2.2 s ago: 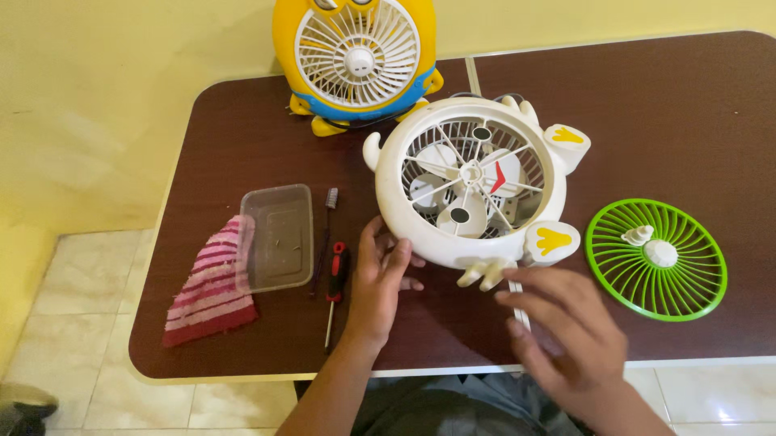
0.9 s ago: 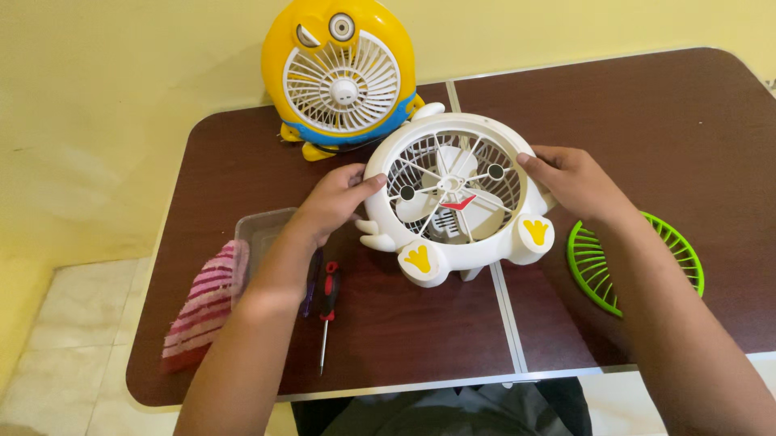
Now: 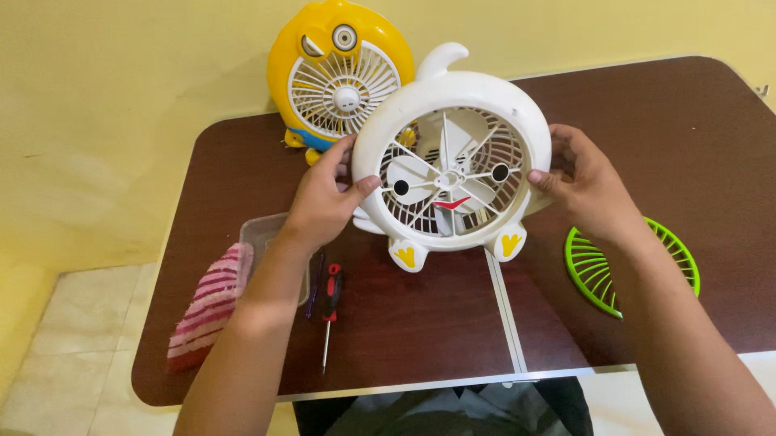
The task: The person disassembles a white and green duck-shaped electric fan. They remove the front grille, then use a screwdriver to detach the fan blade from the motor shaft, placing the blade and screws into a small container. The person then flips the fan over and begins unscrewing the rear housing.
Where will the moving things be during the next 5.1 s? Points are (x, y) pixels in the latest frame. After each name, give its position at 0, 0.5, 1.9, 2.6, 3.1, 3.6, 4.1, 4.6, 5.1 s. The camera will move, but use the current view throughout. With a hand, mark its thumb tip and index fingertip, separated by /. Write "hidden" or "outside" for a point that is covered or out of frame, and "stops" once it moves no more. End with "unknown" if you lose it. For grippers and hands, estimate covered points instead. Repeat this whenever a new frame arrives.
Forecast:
white duck-shaped electric fan: (451, 166) (450, 192) (447, 247) (447, 241) (446, 238) (444, 235) (449, 238) (446, 244) (440, 243)
red and black screwdriver: (330, 310) (330, 310) (330, 310) (330, 310) (330, 310) (330, 310) (330, 310) (333, 293) (348, 304)
left hand: (378, 182)/(361, 137) (377, 227)/(359, 179) (369, 298)/(367, 265) (389, 286)/(375, 260) (394, 287)/(380, 258) (393, 287)/(379, 255) (360, 292)/(354, 276) (339, 303)/(321, 292) (353, 297)/(339, 277)
right hand: (530, 172)/(536, 134) (524, 221)/(535, 172) (527, 269)/(527, 255) (523, 267)/(519, 244) (524, 269)/(517, 243) (523, 270)/(522, 246) (484, 328)/(476, 308) (478, 328)/(469, 308) (475, 312)/(482, 301)

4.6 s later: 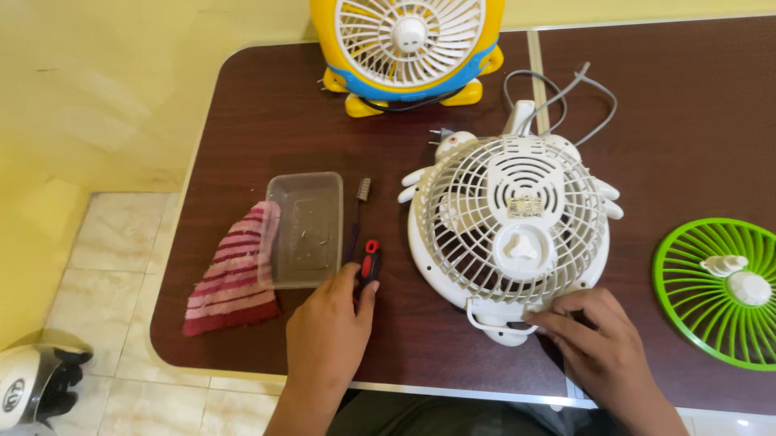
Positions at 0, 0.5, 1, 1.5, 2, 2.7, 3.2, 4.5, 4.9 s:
white duck-shaped electric fan: (509, 228) (502, 226) (506, 215) (503, 214) (505, 204) (503, 203) (502, 204) (505, 207) (508, 207)
red and black screwdriver: (367, 271) (397, 286) (490, 288) (534, 276) (545, 263) (576, 285) hidden (588, 347) (565, 330)
left hand: (374, 285)/(354, 269) (391, 280)/(375, 253) (457, 291)/(441, 237) (505, 310)/(491, 250) (520, 312)/(513, 254) (539, 331)/(584, 303) (529, 344)/(548, 304) (522, 330)/(571, 294) (554, 339)/(569, 285)
right hand: (538, 332)/(531, 310) (535, 313)/(548, 303) (540, 303)/(541, 316) (534, 301)/(519, 319) (538, 295)/(521, 315) (537, 301)/(534, 322) (531, 298)/(529, 317) (507, 334)/(521, 315) (507, 333)/(522, 321)

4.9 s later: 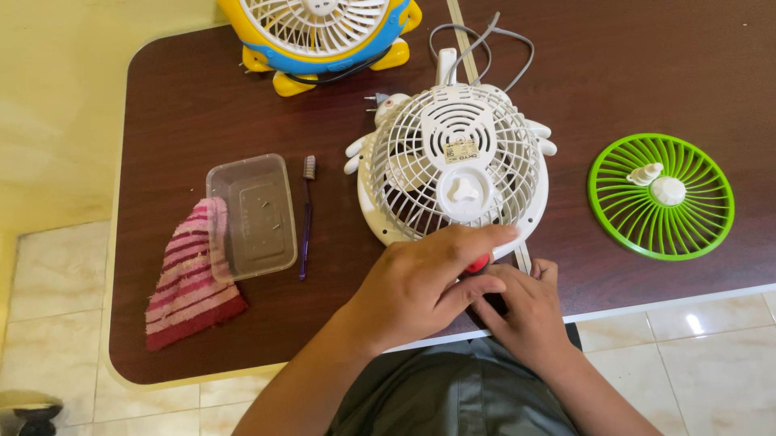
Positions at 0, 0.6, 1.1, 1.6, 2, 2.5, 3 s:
white duck-shaped electric fan: (453, 174) (456, 173) (457, 175) (478, 172) stops
red and black screwdriver: (478, 263) (473, 258) (470, 258) (481, 247) (483, 253) stops
left hand: (503, 288)/(506, 233) (499, 289)/(495, 235) (492, 289)/(484, 239) (479, 274)/(493, 224) (508, 292)/(498, 222) (493, 281)/(497, 226) (506, 296)/(497, 237)

